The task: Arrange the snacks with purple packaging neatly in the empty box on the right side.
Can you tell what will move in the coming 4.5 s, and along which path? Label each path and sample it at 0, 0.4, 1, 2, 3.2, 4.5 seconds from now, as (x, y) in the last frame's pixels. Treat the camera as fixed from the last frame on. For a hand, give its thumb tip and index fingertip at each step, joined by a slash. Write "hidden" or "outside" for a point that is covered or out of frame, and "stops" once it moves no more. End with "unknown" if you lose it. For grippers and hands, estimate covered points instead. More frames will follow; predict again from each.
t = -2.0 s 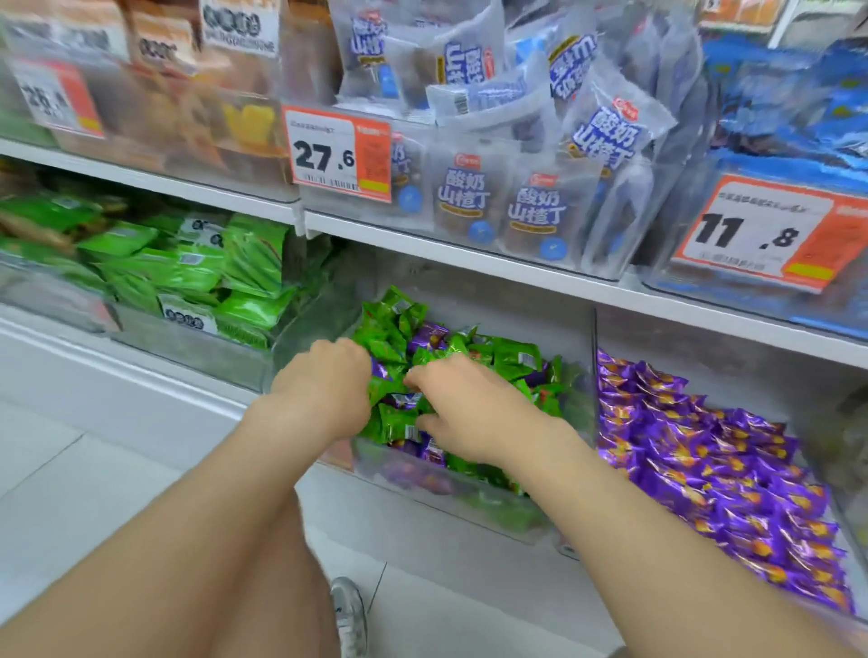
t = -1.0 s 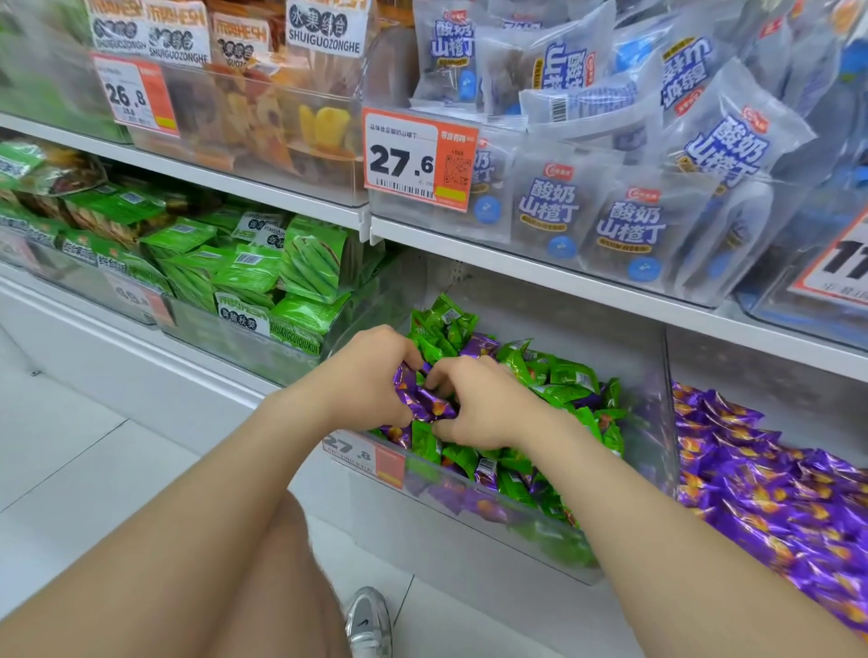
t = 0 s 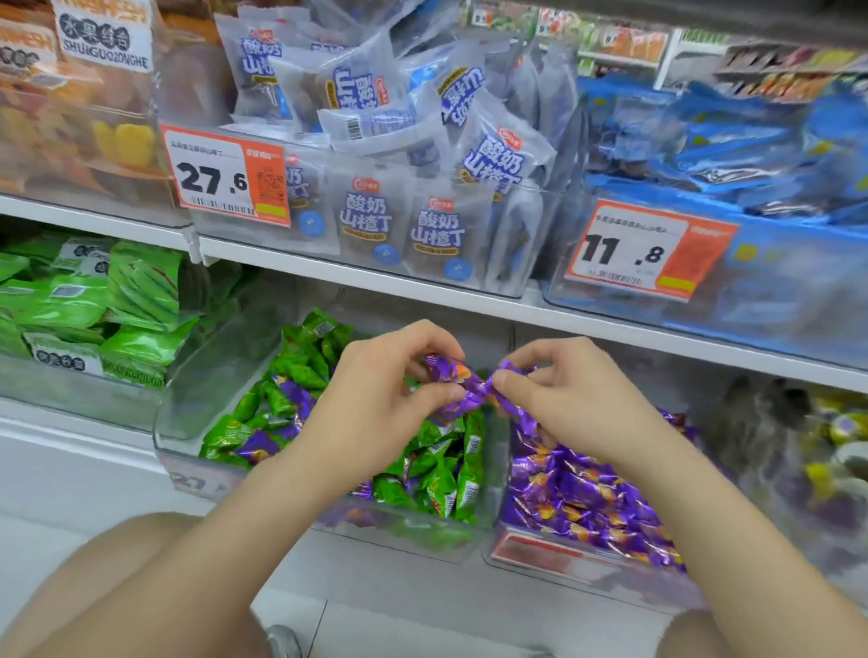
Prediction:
purple snack packet: (452, 376) (556, 411) (603, 457) (559, 441) (562, 462) hidden
purple snack packet: (507, 391) (597, 471) (603, 505) (620, 531) (609, 530) hidden
left hand: (459, 394)/(458, 366) (538, 410)/(560, 392) (602, 474)/(609, 447) (588, 440)/(579, 442) (585, 464)/(585, 465) (375, 431)/(355, 435)
right hand: (497, 372)/(503, 382) (597, 481)/(587, 455) (591, 514)/(627, 499) (630, 554)/(630, 525) (626, 547)/(612, 534) (441, 450)/(413, 433)

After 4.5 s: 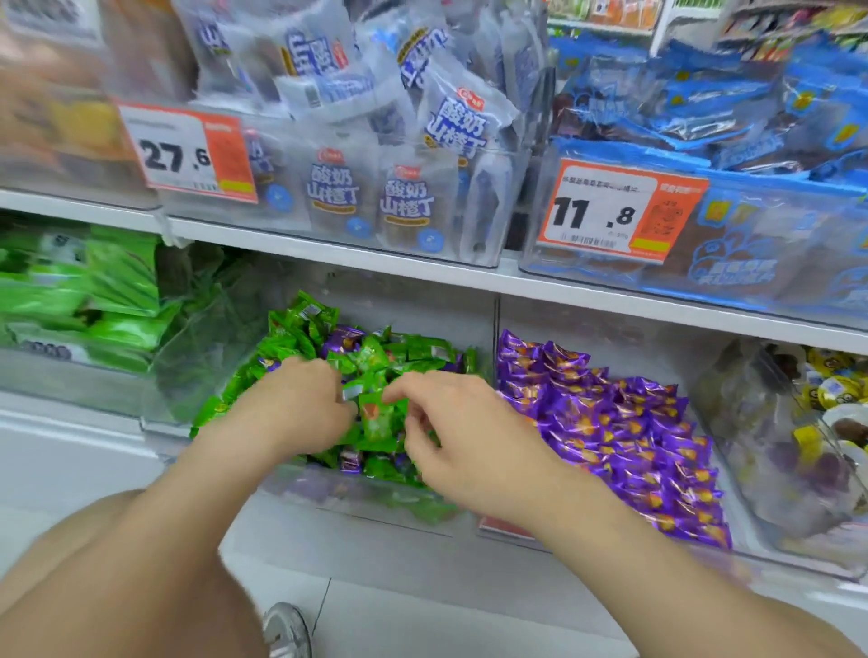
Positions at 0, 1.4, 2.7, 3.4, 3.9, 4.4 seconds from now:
purple snack packet: (345, 338) (331, 356) (399, 388) (414, 349) (598, 361) (607, 367)
purple snack packet: hidden (304, 408) (331, 411) (383, 360) (534, 376) (556, 378)
left hand: (353, 408)/(334, 413) (253, 375)/(255, 363) (316, 436)/(319, 388) (390, 347)/(400, 346) (547, 389)/(550, 362) (578, 377)/(570, 360)
right hand: (414, 421)/(387, 406) (319, 377)/(337, 367) (384, 396)/(379, 368) (408, 335)/(408, 337) (602, 371)/(601, 371) (633, 379)/(609, 358)

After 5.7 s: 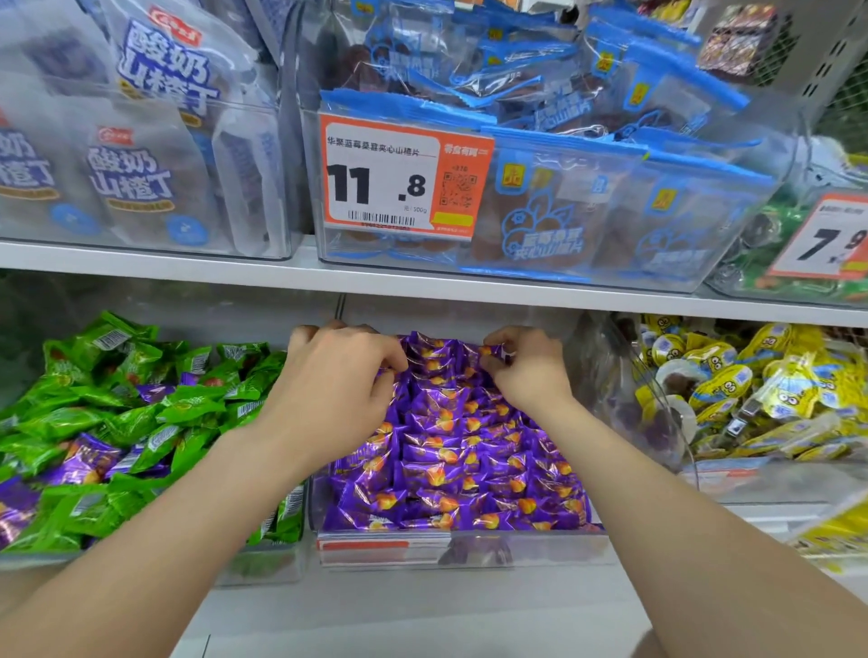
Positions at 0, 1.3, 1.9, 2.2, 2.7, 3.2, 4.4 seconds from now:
purple snack packet: hidden hidden (132, 415) (104, 410) (105, 397) (285, 364) (425, 379)
purple snack packet: hidden hidden (203, 393) (169, 389) (145, 372) (396, 371) (476, 397)
left hand: (390, 365)/(409, 361) (83, 410)/(156, 375) (118, 435)/(136, 402) (130, 430)/(107, 408) (96, 381)/(121, 372) (312, 365)/(318, 369) (406, 376)/(425, 358)
right hand: (484, 358)/(486, 346) (212, 367)/(199, 359) (214, 398)/(214, 392) (179, 379)/(185, 375) (137, 363)/(171, 366) (414, 372)/(413, 394) (446, 353)/(436, 353)

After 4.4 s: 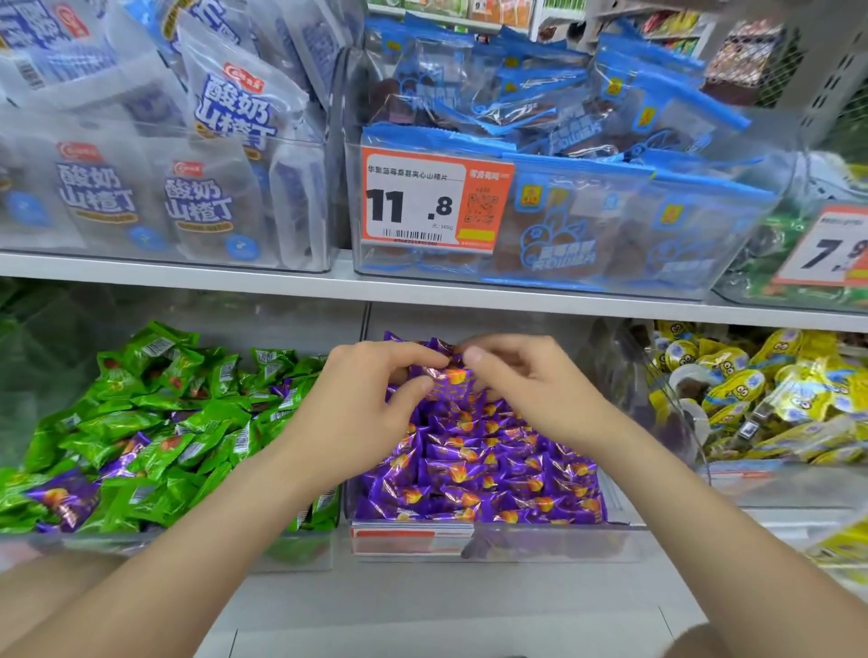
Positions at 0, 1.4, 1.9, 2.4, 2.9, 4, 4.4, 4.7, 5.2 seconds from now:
purple snack packet: (449, 381) (426, 411) hidden hidden hidden hidden hidden hidden hidden
purple snack packet: hidden hidden hidden (123, 460) (128, 458) (82, 415) (120, 373) (231, 364) (392, 361)
purple snack packet: hidden hidden hidden hidden hidden (163, 404) (201, 391) (310, 379) (502, 370)
left hand: (431, 378)/(449, 362) (415, 398)/(433, 397) (240, 385)/(250, 386) (77, 508)/(148, 413) (108, 494)/(115, 446) (92, 425)/(94, 415) (158, 377)/(157, 372) (264, 391)/(271, 366) (423, 372)/(421, 367)
right hand: (468, 357)/(458, 357) (505, 394)/(498, 380) (330, 434)/(306, 437) (156, 528)/(136, 456) (197, 419)/(210, 384) (169, 413)/(154, 395) (173, 401)/(175, 381) (287, 387)/(276, 380) (476, 377)/(486, 367)

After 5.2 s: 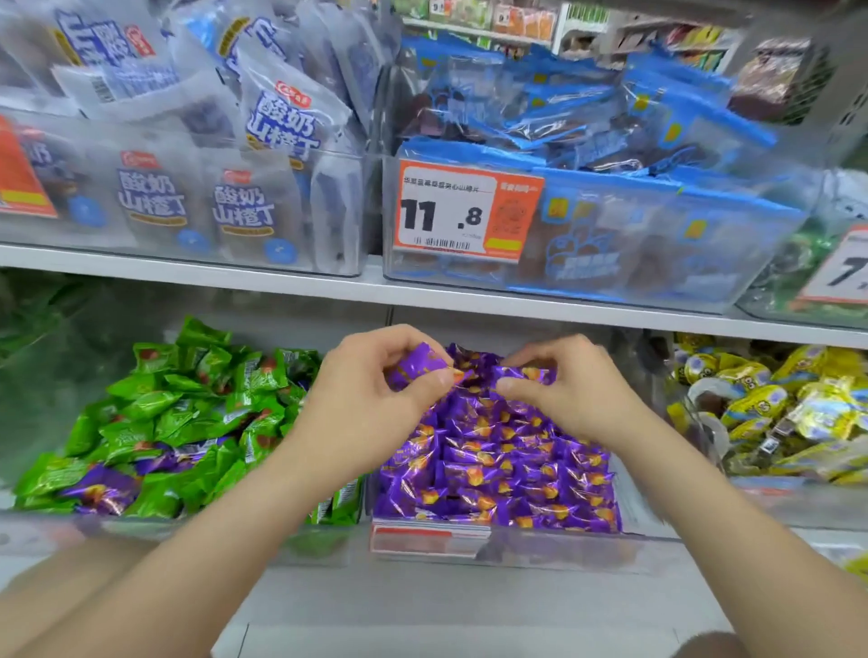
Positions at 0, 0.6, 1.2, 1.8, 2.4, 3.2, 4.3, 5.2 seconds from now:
purple snack packet: (418, 364) (455, 401) (474, 400) (487, 425) (480, 423) hidden hidden hidden
purple snack packet: (522, 377) (524, 411) (525, 415) (526, 422) (515, 416) hidden hidden hidden
purple snack packet: hidden hidden hidden hidden hidden hidden (189, 405) (452, 372)
purple snack packet: hidden hidden hidden hidden hidden hidden (145, 471) (379, 386)
left hand: (447, 375)/(445, 371) (478, 409)/(474, 393) (463, 394)/(479, 380) (464, 425)/(479, 427) (460, 425)/(469, 427) (94, 479)/(116, 453) (118, 493)/(123, 457) (403, 400)/(404, 384)
right hand: (497, 383)/(507, 373) (538, 412)/(524, 397) (522, 369)/(515, 376) (531, 435)/(534, 419) (514, 414)/(520, 399) (201, 502)/(189, 441) (219, 433)/(197, 414) (458, 384)/(465, 377)

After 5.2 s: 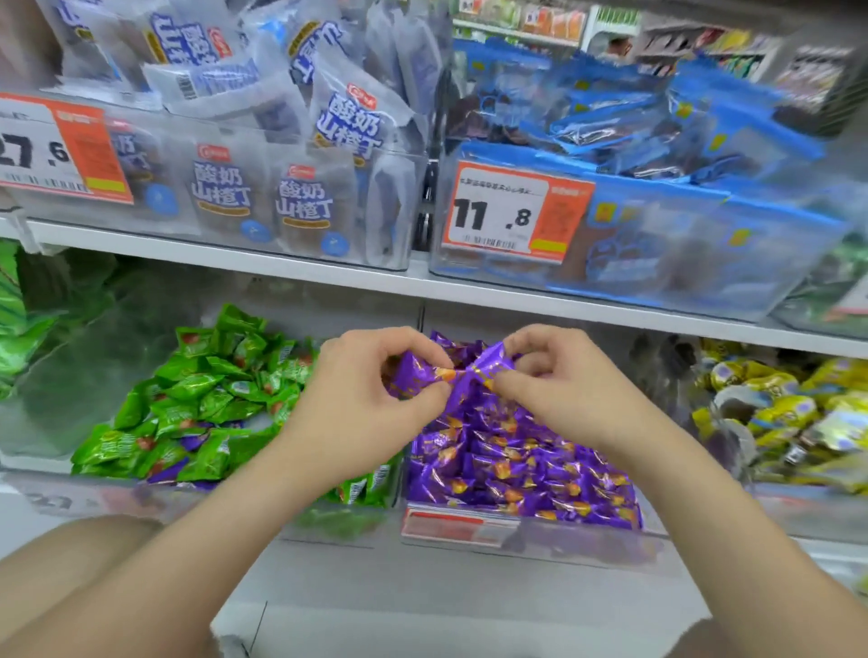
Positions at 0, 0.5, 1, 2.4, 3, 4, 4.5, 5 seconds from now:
purple snack packet: (488, 366) (554, 424) hidden hidden hidden hidden hidden hidden
purple snack packet: (423, 376) (489, 419) (515, 422) (519, 424) hidden hidden hidden hidden
purple snack packet: hidden hidden hidden hidden hidden (214, 436) (200, 414) (184, 389)
purple snack packet: hidden hidden hidden hidden hidden (227, 458) (233, 452) (221, 414)
left hand: (445, 391)/(446, 375) (505, 433)/(515, 409) (541, 454)/(524, 415) (498, 423)/(516, 413) (223, 466)/(234, 440) (192, 459)/(215, 424) (204, 455)/(195, 422) (149, 375)/(126, 401)
right hand: (494, 378)/(501, 372) (552, 441)/(548, 428) (541, 409)/(525, 407) (562, 415)/(534, 407) (293, 478)/(290, 423) (251, 469)/(228, 431) (260, 443)/(224, 444) (230, 393)/(241, 407)

